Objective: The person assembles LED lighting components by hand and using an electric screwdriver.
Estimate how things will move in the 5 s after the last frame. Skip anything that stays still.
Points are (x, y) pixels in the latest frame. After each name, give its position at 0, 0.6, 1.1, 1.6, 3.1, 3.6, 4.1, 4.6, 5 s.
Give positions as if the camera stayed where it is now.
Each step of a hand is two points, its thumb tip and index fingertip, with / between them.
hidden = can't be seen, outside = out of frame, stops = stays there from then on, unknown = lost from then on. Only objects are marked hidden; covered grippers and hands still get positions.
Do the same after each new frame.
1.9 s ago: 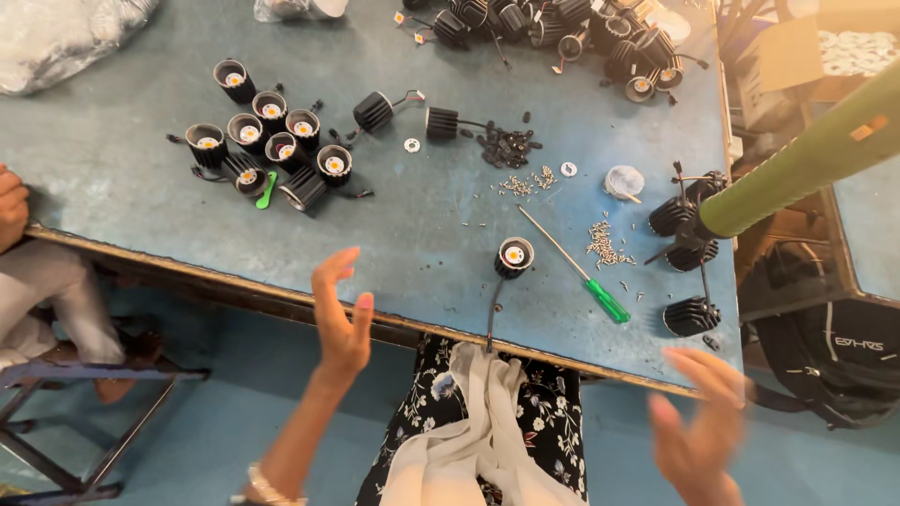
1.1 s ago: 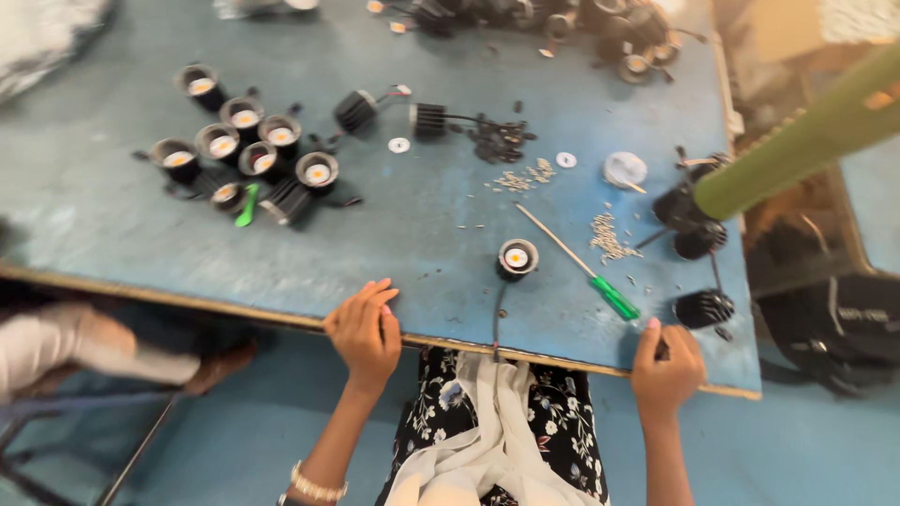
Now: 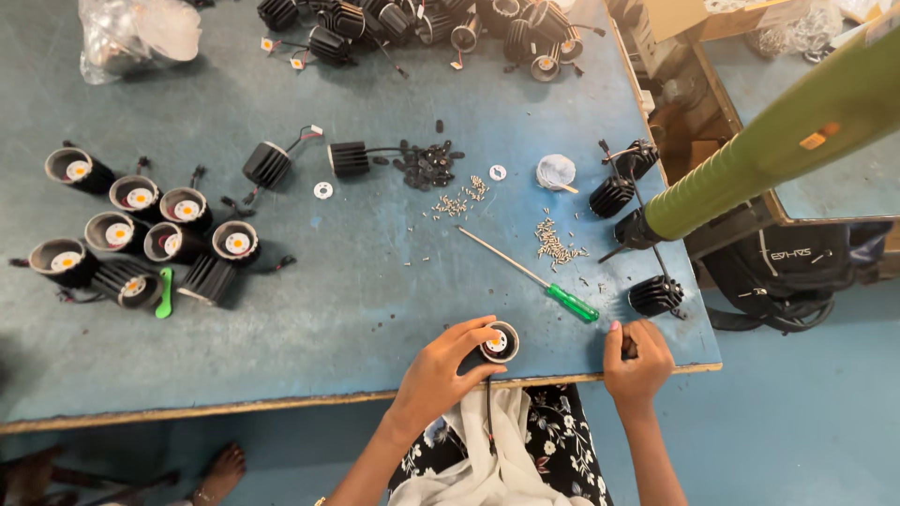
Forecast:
black cylindrical LED housing with cable: (496, 343) (500, 344) (499, 344) (504, 342) (480, 295) (476, 299) (469, 299) (473, 306) (485, 313)
left hand: (502, 370)/(492, 331) (508, 373)/(494, 346) (509, 372)/(493, 348) (510, 367)/(498, 324) (487, 323)/(459, 270) (488, 324)/(460, 274) (484, 323)/(463, 282) (496, 327)/(464, 284) (501, 342)/(480, 305)
right hand: (617, 322)/(624, 346) (619, 325)/(623, 348) (618, 323)/(623, 350) (625, 317)/(622, 336) (508, 274)/(473, 272) (509, 273)/(472, 272) (498, 274)/(465, 272) (491, 278)/(465, 280) (504, 287)/(476, 285)

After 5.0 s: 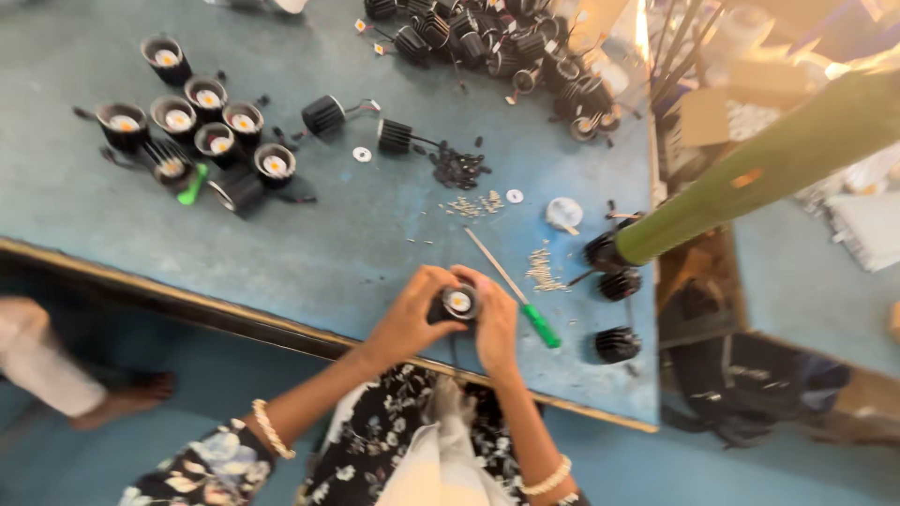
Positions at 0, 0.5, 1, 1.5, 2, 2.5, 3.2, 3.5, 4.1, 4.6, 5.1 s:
black cylindrical LED housing with cable: (457, 302) (448, 316) (450, 322) (455, 328) (456, 334) (454, 341) (452, 346) (452, 347) (462, 343) stops
left hand: (463, 331)/(455, 289) (386, 372)/(362, 354) (336, 340)/(323, 323) (417, 368)/(424, 309) (451, 355)/(459, 311) (448, 363)/(461, 319) (448, 366)/(462, 324) (448, 367)/(461, 323) (433, 352)/(456, 337) stops
right hand: (483, 282)/(458, 274) (443, 334)/(461, 291) (442, 340)/(457, 302) (446, 349)/(463, 310) (452, 366)/(460, 334) (455, 371)/(460, 339) (459, 380)/(455, 345) (462, 380)/(462, 342) (497, 341)/(519, 308) stops

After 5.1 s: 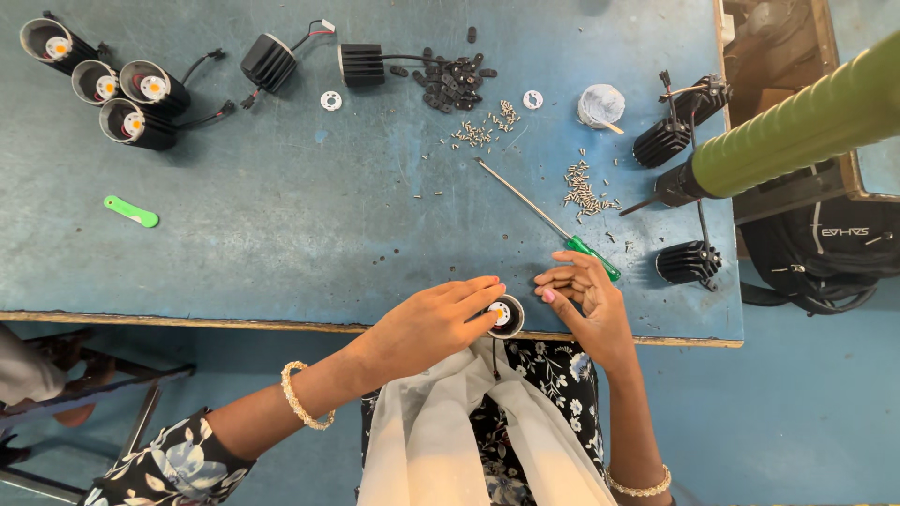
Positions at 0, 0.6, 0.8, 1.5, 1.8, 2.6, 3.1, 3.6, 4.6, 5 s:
left hand: (469, 329)/(493, 310) (474, 333)/(486, 310) (466, 332)/(484, 309) (467, 337)/(487, 311) (470, 342)/(488, 317) (465, 341)/(484, 313) (456, 342)/(480, 316) (457, 341)/(484, 314) (456, 338)/(484, 309) (464, 343)/(486, 307)
right hand: (546, 293)/(555, 255) (548, 290)/(552, 262) (551, 283)/(550, 264) (561, 279)/(555, 271) (559, 280)/(554, 271) (477, 342)/(492, 295) (481, 341)/(491, 295) (472, 341)/(493, 298) (477, 341)/(495, 295) (484, 342)/(496, 294)

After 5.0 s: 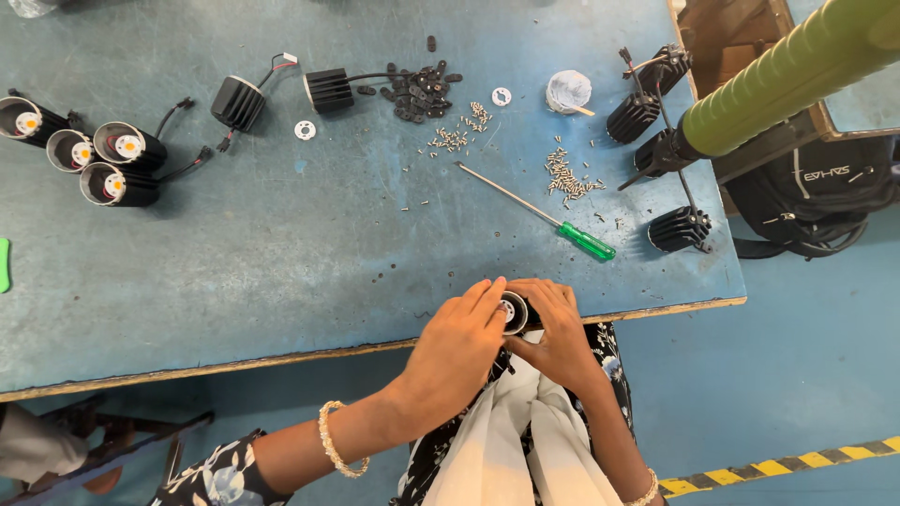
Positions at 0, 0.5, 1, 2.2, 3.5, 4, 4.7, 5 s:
left hand: (483, 343)/(498, 305) (478, 339)/(490, 315) (491, 334)/(499, 319) (499, 350)/(500, 336) (497, 332)/(494, 315) stops
right hand: (501, 340)/(506, 290) (498, 339)/(506, 290) (501, 346)/(512, 297) (513, 342)/(528, 295) (500, 337)/(508, 287) stops

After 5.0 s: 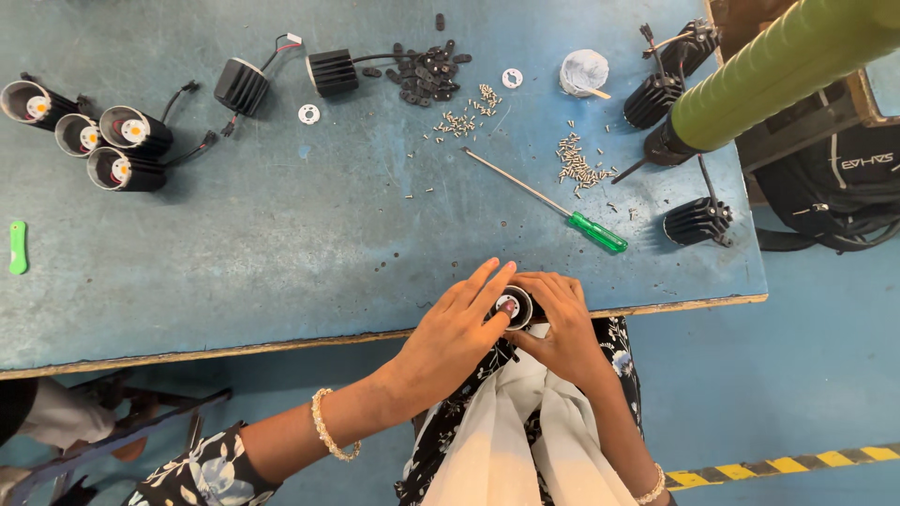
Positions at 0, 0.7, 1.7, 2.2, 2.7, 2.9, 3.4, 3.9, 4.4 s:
olive green electric screwdriver: (773, 67) (773, 67) (773, 67) (773, 67) (773, 67) (773, 67) (773, 67) (758, 164) (677, 307)
left hand: (485, 331)/(502, 305) (496, 335)/(499, 304) (505, 333)/(503, 300) (508, 331)/(505, 303) (509, 330)/(507, 300) (510, 330)/(508, 300) (509, 330)/(509, 299) (492, 325)/(512, 299) (506, 322)/(510, 299)
right hand: (502, 334)/(510, 281) (542, 286)/(519, 252) (526, 194)/(531, 191) (603, 184)/(603, 177) (641, 194)/(646, 192) (651, 190)/(652, 180) (656, 225)/(710, 111) outside/(770, 109) (793, 436)/(686, 267)

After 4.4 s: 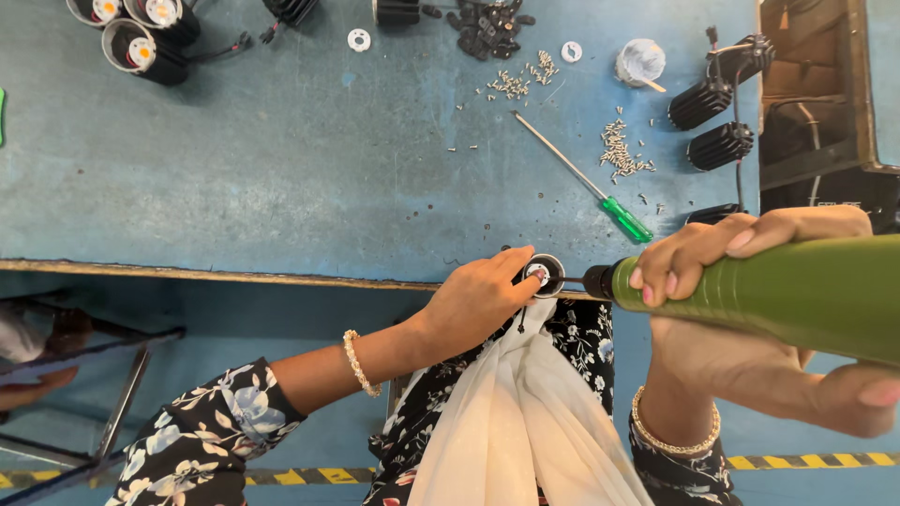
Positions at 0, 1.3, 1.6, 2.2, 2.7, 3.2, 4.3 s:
black cylindrical LED housing with cable: (541, 275) (539, 272) (538, 272) (536, 271) (535, 272) (534, 271) (526, 291)
olive green electric screwdriver: (773, 288) (792, 255) (794, 243) (811, 207) (851, 192) outside outside
left hand: (521, 295)/(530, 273) (536, 305)/(533, 275) (537, 304)/(530, 277) (536, 302)/(528, 278) (535, 301)/(527, 277) (534, 299)/(537, 248) (492, 304)/(497, 257)
right hand: (893, 413)/(752, 260) (855, 338)/(714, 238) (835, 324)/(708, 222) (821, 294)/(698, 211) outside/(760, 212) outside/(877, 178) (513, 317)/(531, 267)

